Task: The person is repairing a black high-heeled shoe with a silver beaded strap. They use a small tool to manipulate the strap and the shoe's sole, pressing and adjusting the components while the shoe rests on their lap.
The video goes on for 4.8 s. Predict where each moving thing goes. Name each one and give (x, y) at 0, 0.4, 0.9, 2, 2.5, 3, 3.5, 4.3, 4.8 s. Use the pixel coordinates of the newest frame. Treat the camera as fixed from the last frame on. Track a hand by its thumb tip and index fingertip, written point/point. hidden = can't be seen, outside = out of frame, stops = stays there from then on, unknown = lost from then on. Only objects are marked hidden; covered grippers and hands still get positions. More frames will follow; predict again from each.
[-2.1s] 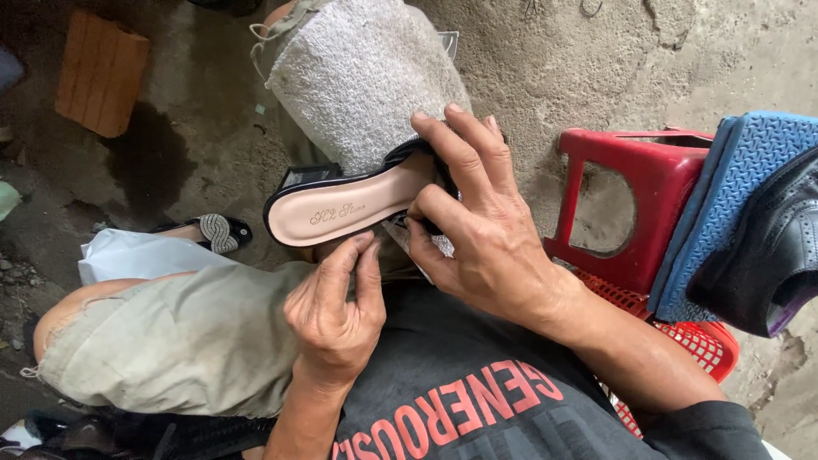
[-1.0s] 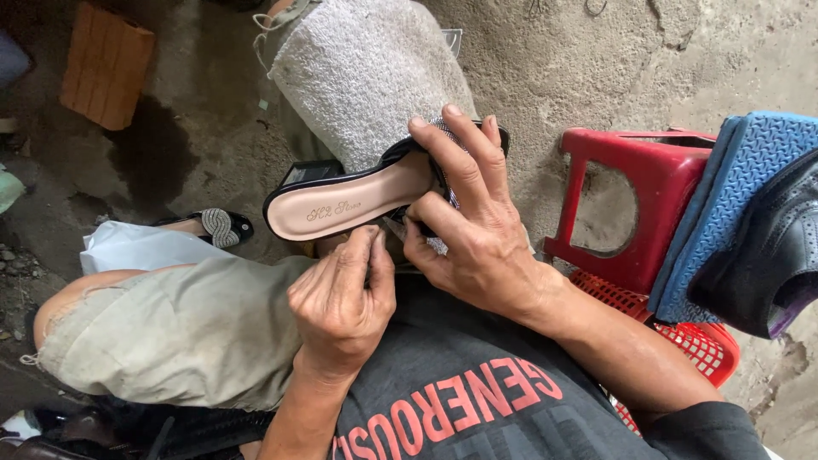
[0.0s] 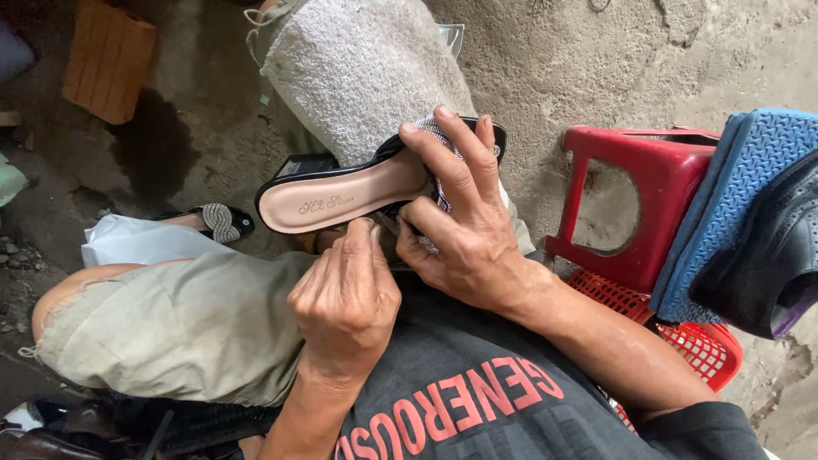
left hand: (374, 231)/(362, 216) (370, 234)/(361, 219) (372, 229)/(364, 218) (377, 230)/(370, 219) (374, 234)/(369, 223) (383, 232)/(381, 221) (380, 231)/(375, 219) (377, 235)/(373, 224) (376, 238)/(370, 230)

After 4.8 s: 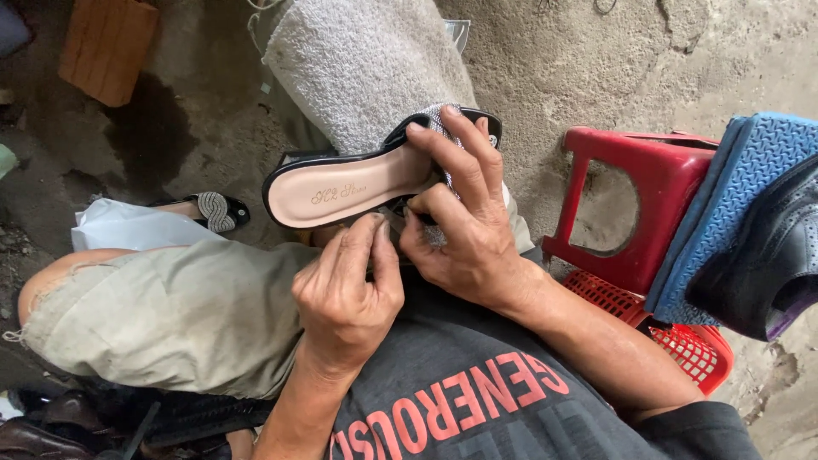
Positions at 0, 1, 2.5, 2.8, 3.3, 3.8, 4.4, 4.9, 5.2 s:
black heeled sandal with silver beaded strap: (381, 175) (379, 183) (297, 200) (300, 195) (294, 179) (350, 125) (356, 122) stops
small thin metal tool: (387, 212) hidden (267, 261) (272, 257) (254, 272) (287, 158) (317, 172) (334, 178) (346, 190)
left hand: (380, 224)/(375, 216) (289, 184)/(293, 175) (250, 304)/(236, 294) (257, 297)/(244, 292) (243, 305)/(222, 301) (266, 193)/(262, 184) (309, 199)/(298, 189) (315, 209)/(305, 203) (340, 213)/(322, 201)
right hand: (418, 202)/(419, 212) (410, 212)/(415, 218) (339, 213)/(346, 214) (343, 208)/(354, 214) (339, 187)/(348, 192) (400, 150)/(393, 137) (414, 161)/(409, 147) (455, 156)/(466, 147) (452, 171)/(421, 171)

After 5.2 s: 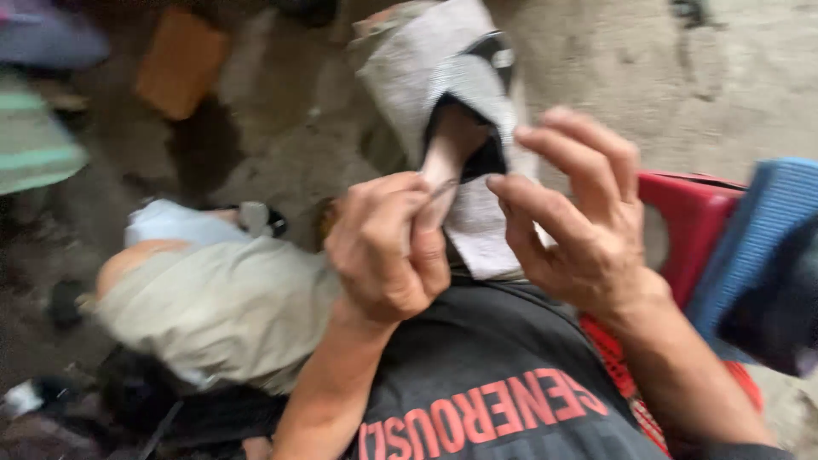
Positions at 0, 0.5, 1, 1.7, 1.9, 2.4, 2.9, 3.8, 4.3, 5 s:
black heeled sandal with silver beaded strap: (454, 138) (465, 143) (470, 145) (481, 148) (484, 151) (494, 144) (494, 145) (492, 146) (478, 142) (460, 130)
small thin metal tool: (442, 190) (448, 209) (459, 242) (474, 205) hidden hidden hidden hidden hidden hidden
left hand: (436, 209)/(420, 199) (439, 232)/(432, 216) (459, 247)/(453, 234) (473, 214)/(465, 205) (489, 179)/(471, 196) (507, 158)/(478, 174) (499, 156)/(481, 162) (502, 159)/(488, 163) (485, 163)/(469, 156) (477, 149)/(457, 156)
right hand: (520, 184)/(494, 182) (524, 168)/(500, 172) (505, 186)/(533, 172) (528, 180)/(546, 178) (535, 172)/(555, 172) (534, 177)/(558, 176) (538, 181)/(550, 170) (520, 176)/(547, 127) (515, 169)/(528, 107) (502, 156)/(508, 90)

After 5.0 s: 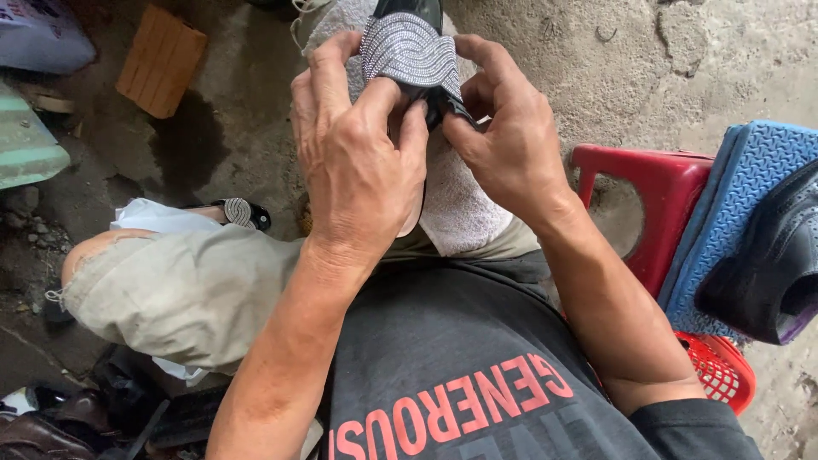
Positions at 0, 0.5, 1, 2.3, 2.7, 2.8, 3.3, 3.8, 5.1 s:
black heeled sandal with silver beaded strap: (406, 89) (402, 78) (400, 78) (401, 70) (399, 86) (400, 88) (409, 97) (402, 113) (397, 117)
left hand: (422, 106)/(402, 114) (421, 103)/(401, 118) (410, 95)/(396, 107) (401, 82)/(387, 104) (405, 119)/(385, 133) (414, 117)/(392, 126) (420, 124)/(402, 134) (411, 144)/(402, 156) (410, 149)/(400, 159)
right hand: (455, 118)/(454, 49) (457, 113)/(452, 48) (438, 102)/(461, 47) (450, 116)/(463, 56) (441, 112)/(453, 66) (440, 119)/(454, 71) (450, 138)/(465, 74) (452, 156)/(458, 83) (442, 160)/(451, 84)

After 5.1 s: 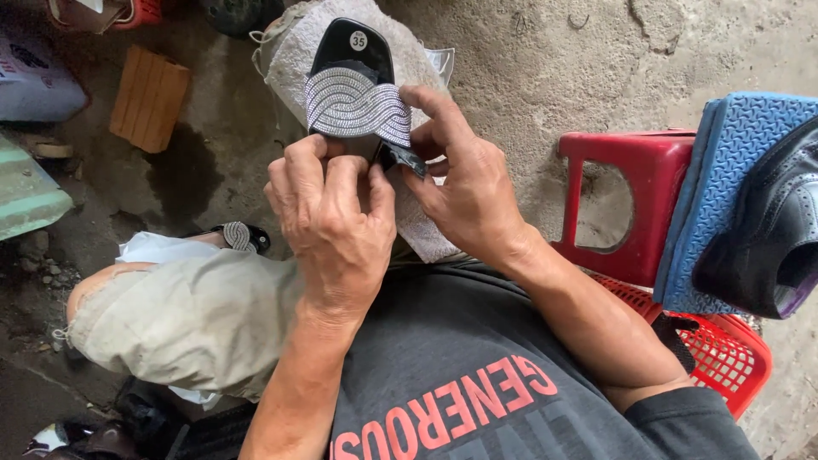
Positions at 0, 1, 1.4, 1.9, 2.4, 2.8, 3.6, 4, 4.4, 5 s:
black heeled sandal with silver beaded strap: (355, 135) (356, 131) (351, 130) (351, 128) (351, 129) (342, 133) (345, 134) (344, 136) (341, 138) (236, 132)
left hand: (371, 165)/(362, 176) (377, 164)/(361, 172) (369, 170)/(355, 172) (367, 167)/(353, 172) (365, 173)/(355, 183) (357, 166)/(346, 175) (360, 171)/(344, 178) (354, 173)/(339, 193) (349, 177)/(339, 195) (246, 151)/(249, 168)
right hand: (408, 171)/(404, 98) (400, 165)/(402, 95) (417, 165)/(400, 94) (423, 165)/(399, 96) (420, 164)/(400, 97) (422, 168)/(391, 103) (409, 170)/(396, 102) (418, 171)/(393, 103) (414, 168)/(389, 104) (323, 139)/(278, 81)

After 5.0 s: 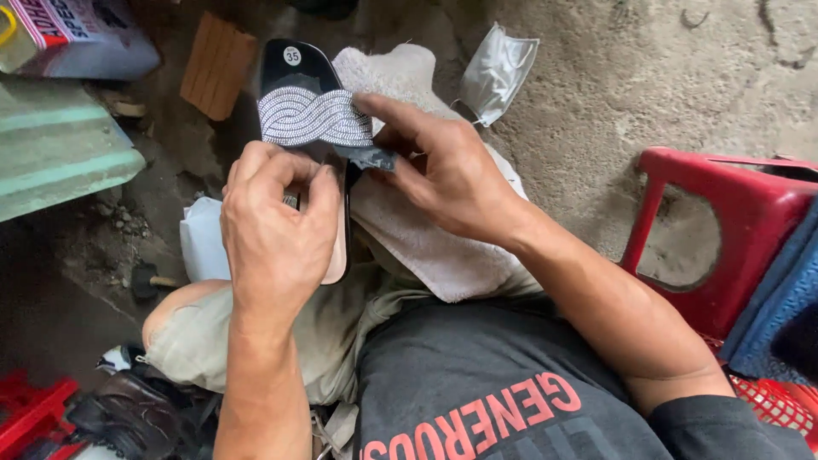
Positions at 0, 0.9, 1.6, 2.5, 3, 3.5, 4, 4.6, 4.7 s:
black heeled sandal with silver beaded strap: (311, 151) (304, 140) (310, 129) (310, 142) (327, 139) (326, 135) (320, 104) (319, 98) (320, 96)
small thin metal tool: hidden hidden hidden hidden (291, 204) (338, 157) (331, 145) (340, 125) (342, 128)
left hand: (319, 172)/(320, 188) (325, 166)/(322, 168) (327, 168)/(315, 175) (328, 185)/(314, 190) (285, 214)/(276, 206) (333, 167)/(332, 157) (318, 153)/(316, 150) (334, 137)/(326, 107) (332, 138)/(329, 111)
right hand: (396, 161)/(358, 99) (393, 163)/(353, 99) (391, 162)/(360, 98) (403, 173)/(359, 107) (394, 141)/(375, 86) (386, 146)/(370, 83) (390, 130)/(378, 74) (377, 127)/(379, 73) (385, 130)/(377, 72)

